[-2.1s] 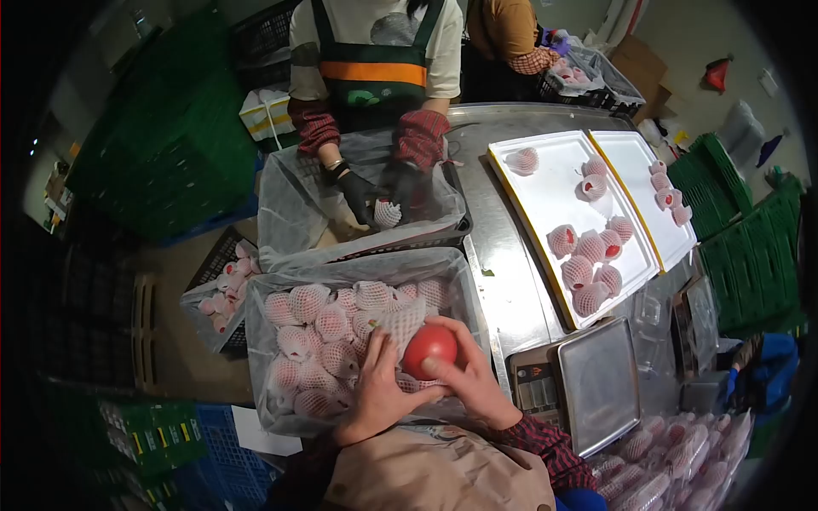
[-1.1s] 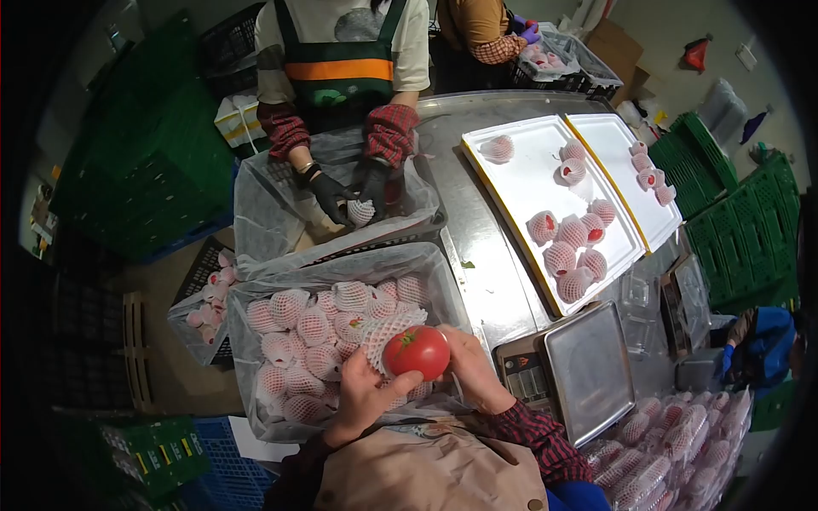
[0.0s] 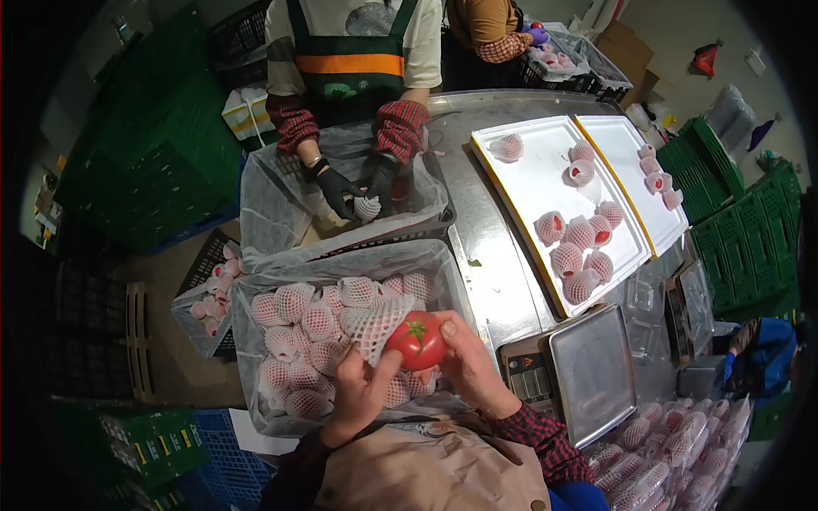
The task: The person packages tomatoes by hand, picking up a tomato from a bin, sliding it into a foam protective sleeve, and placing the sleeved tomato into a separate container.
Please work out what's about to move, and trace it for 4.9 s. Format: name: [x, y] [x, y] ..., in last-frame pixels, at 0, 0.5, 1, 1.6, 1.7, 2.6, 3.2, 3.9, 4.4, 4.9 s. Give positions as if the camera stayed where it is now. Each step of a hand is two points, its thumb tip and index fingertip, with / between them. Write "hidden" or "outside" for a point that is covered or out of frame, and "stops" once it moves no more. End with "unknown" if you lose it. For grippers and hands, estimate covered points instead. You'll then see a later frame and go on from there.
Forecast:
red tomato: [417, 340] [414, 336] [416, 331] [407, 336] [403, 341] [200, 326] hidden hidden hidden hidden
white foam net sleeve: [377, 326] [364, 325] [369, 331] [368, 328] [368, 327] [199, 324] hidden hidden hidden hidden
red tomato: hidden hidden hidden hidden hidden hidden [275, 304] [303, 312] [379, 366] [390, 345]
white foam net sleeve: hidden hidden hidden hidden hidden hidden [275, 304] [302, 308] [400, 341] [371, 335]
left hand: [401, 359]/[390, 343] [376, 344]/[379, 348] [401, 367]/[397, 341] [423, 367]/[400, 331] [417, 368]/[399, 331] [195, 328]/[188, 314] [262, 326]/[261, 320] [302, 323]/[301, 299] [347, 370]/[380, 345] [376, 342]/[382, 342]
right hand: [446, 327]/[424, 322] [436, 335]/[423, 310] [449, 325]/[427, 305] [438, 337]/[429, 309] [448, 331]/[434, 314] [383, 364]/[376, 361] [403, 358]/[402, 357] [378, 357]/[379, 338] [417, 305]/[409, 311] [391, 377]/[393, 324]

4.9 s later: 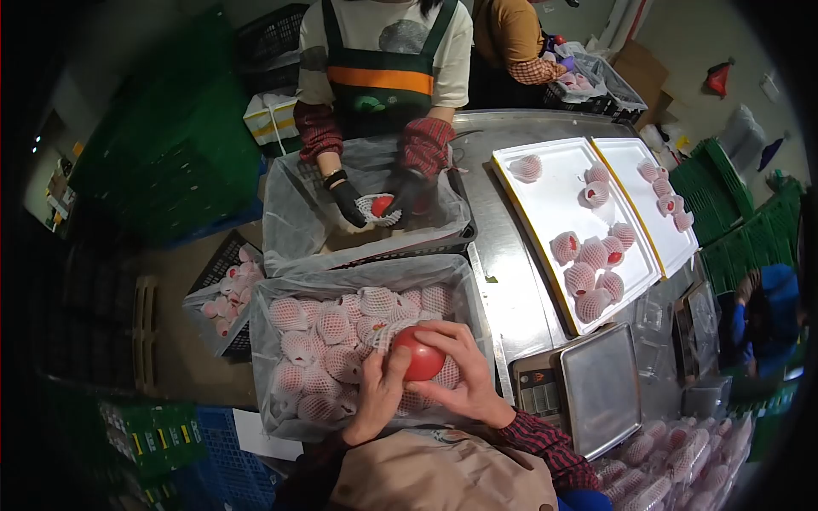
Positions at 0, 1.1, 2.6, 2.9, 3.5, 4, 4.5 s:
red tomato: [417, 353] [444, 365] [515, 333] [643, 267] [633, 263] [615, 282] [615, 282]
white foam net sleeve: [399, 342] [405, 350] [515, 333] [643, 267] [633, 263] [615, 282] [615, 282]
red tomato: hidden hidden hidden hidden [408, 391] [403, 386] [385, 382]
white foam net sleeve: hidden hidden hidden hidden [408, 391] [404, 383] [385, 386]
left hand: [402, 349]/[406, 350] [442, 399]/[426, 354] [490, 366]/[496, 318] [426, 362]/[422, 335] [425, 399]/[400, 374] [388, 372]/[409, 361] [401, 405]/[364, 360]
right hand: [416, 383]/[423, 332] [473, 337]/[449, 362] [509, 335]/[497, 316] [634, 268]/[653, 259] [632, 267]/[644, 248] [414, 405]/[413, 365] [398, 360]/[395, 357]

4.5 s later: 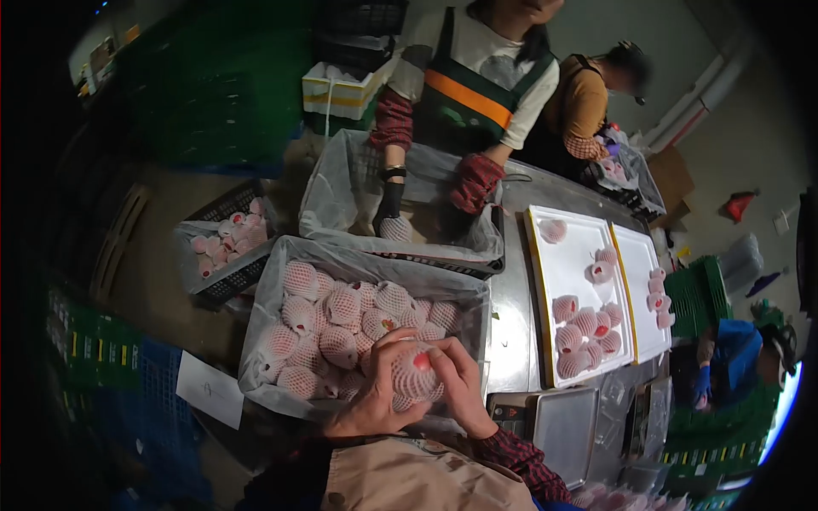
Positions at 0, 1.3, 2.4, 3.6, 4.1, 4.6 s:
red tomato: [415, 370] [347, 399] [463, 373] [476, 381] [452, 378] [492, 365]
white foam net sleeve: [414, 374] [374, 394] [425, 353] [448, 360] [461, 376] [492, 365]
left hand: [423, 396]/[413, 343] [396, 375]/[401, 353] [399, 369]/[399, 354] [427, 417]/[421, 364] [391, 395]/[409, 358] [433, 390]/[419, 340]
right hand: [433, 353]/[426, 350] [453, 340]/[432, 334] [466, 343]/[417, 371] [463, 371]/[441, 394] [448, 362]/[425, 362] [482, 367]/[473, 364]

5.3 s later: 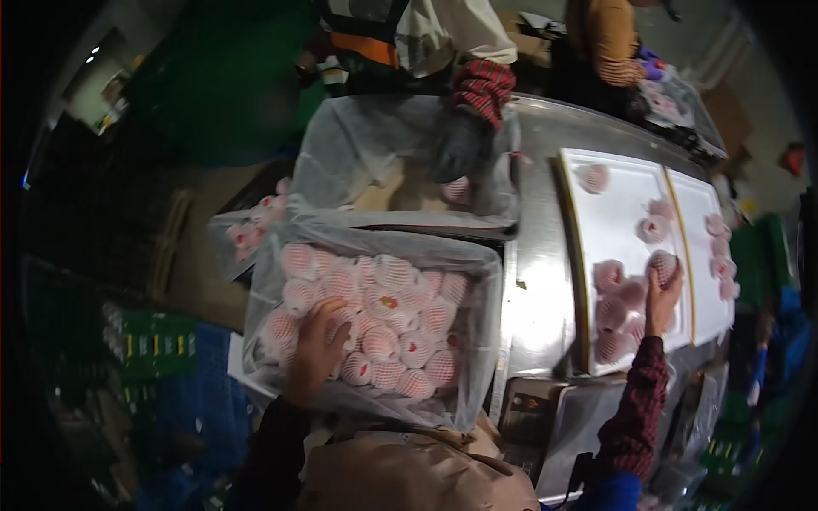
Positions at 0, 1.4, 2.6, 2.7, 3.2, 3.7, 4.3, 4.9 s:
red tomato: [662, 268] [621, 264] stops
white foam net sleeve: [662, 268] [621, 264] stops
red tomato: hidden [370, 359] [360, 365] [364, 362] [357, 363] [386, 359] [371, 368] [429, 362]
white foam net sleeve: hidden [363, 352] [321, 314] [321, 332] [344, 333] [348, 345] [370, 359] [429, 362]
left hand: [346, 328]/[341, 305] [384, 364]/[394, 337] [339, 339]/[346, 329] [349, 359]/[352, 335] [359, 356]/[369, 338] [383, 391]/[384, 346] [348, 378]/[370, 346] [423, 398]/[427, 351]
right hand: [654, 270]/[678, 256] [395, 336]/[399, 335] [364, 385]/[382, 333] [374, 380]/[384, 331] [371, 378]/[381, 328] [429, 342]/[388, 371] [414, 346]/[399, 341] [454, 352]/[450, 326]

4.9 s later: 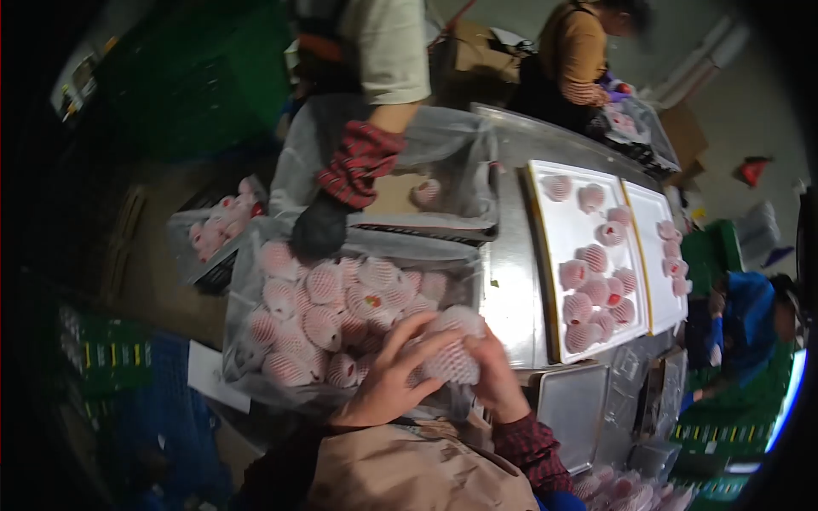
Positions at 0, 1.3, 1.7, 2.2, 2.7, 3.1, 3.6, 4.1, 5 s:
red tomato: [451, 346] [571, 242] stops
white foam net sleeve: [451, 346] [571, 242] stops
red tomato: hidden [412, 353] [386, 362] [393, 348] [412, 349] [425, 353] [422, 356] [425, 364] [427, 339]
white foam net sleeve: hidden [407, 336] [412, 338] [371, 332] [370, 341] [361, 332] [387, 345] [394, 353] [429, 334]
left hand: [443, 383]/[450, 335] [403, 342]/[410, 322] [377, 386]/[394, 342] [408, 377]/[374, 322] [412, 388]/[377, 341] [381, 362]/[371, 339] [417, 388]/[402, 352] [419, 392]/[410, 358] [428, 368]/[412, 311]
right hand: [466, 337]/[455, 316] [434, 327]/[440, 327] [442, 313]/[436, 319] [387, 366]/[391, 320] [437, 319]/[405, 318] [452, 316]/[404, 341] [442, 339]/[428, 324] [430, 352]/[427, 336] [450, 370]/[458, 355]

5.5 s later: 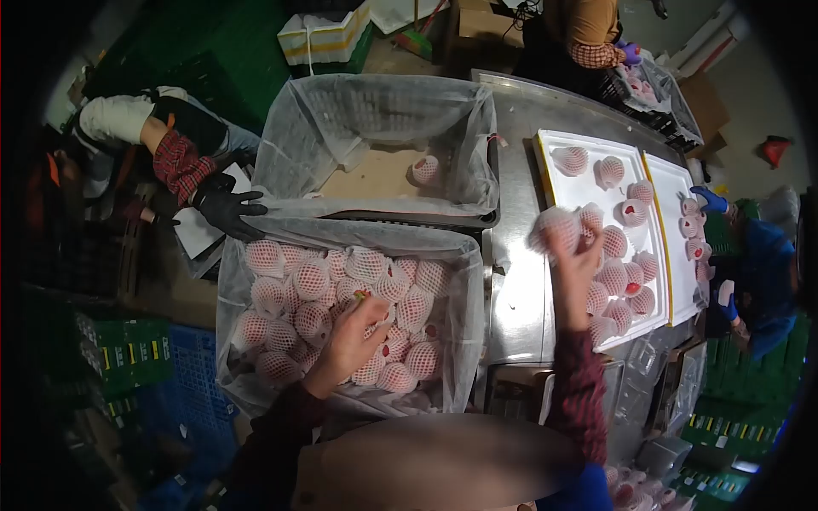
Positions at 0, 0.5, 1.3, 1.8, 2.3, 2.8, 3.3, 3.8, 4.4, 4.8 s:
red tomato: [557, 233] [576, 199] stops
white foam net sleeve: [557, 233] [575, 197] stops
red tomato: [423, 360] [424, 344] [363, 367] [342, 378] [408, 371] [387, 381] [392, 402] [507, 359] [633, 300] [639, 304]
white foam net sleeve: [423, 360] [424, 344] [390, 355] [346, 396] [313, 348] [338, 366] [388, 379] [507, 359] [633, 300] [639, 304]
left hand: [387, 331]/[390, 301] [427, 364]/[425, 330] [362, 357]/[389, 337] [346, 344]/[386, 334] [311, 332]/[337, 331] [406, 410]/[394, 345] [368, 396]/[386, 344] [460, 375]/[465, 331] [412, 322]/[431, 305] [416, 334]/[430, 304]
right hand: [552, 233]/[582, 219] [577, 201]/[587, 187] [427, 315]/[420, 324] [372, 381]/[389, 328] [480, 330]/[418, 312] [442, 323]/[399, 351] [430, 337]/[417, 336] [495, 339]/[474, 319] [636, 292]/[651, 296] [444, 360]/[469, 312]

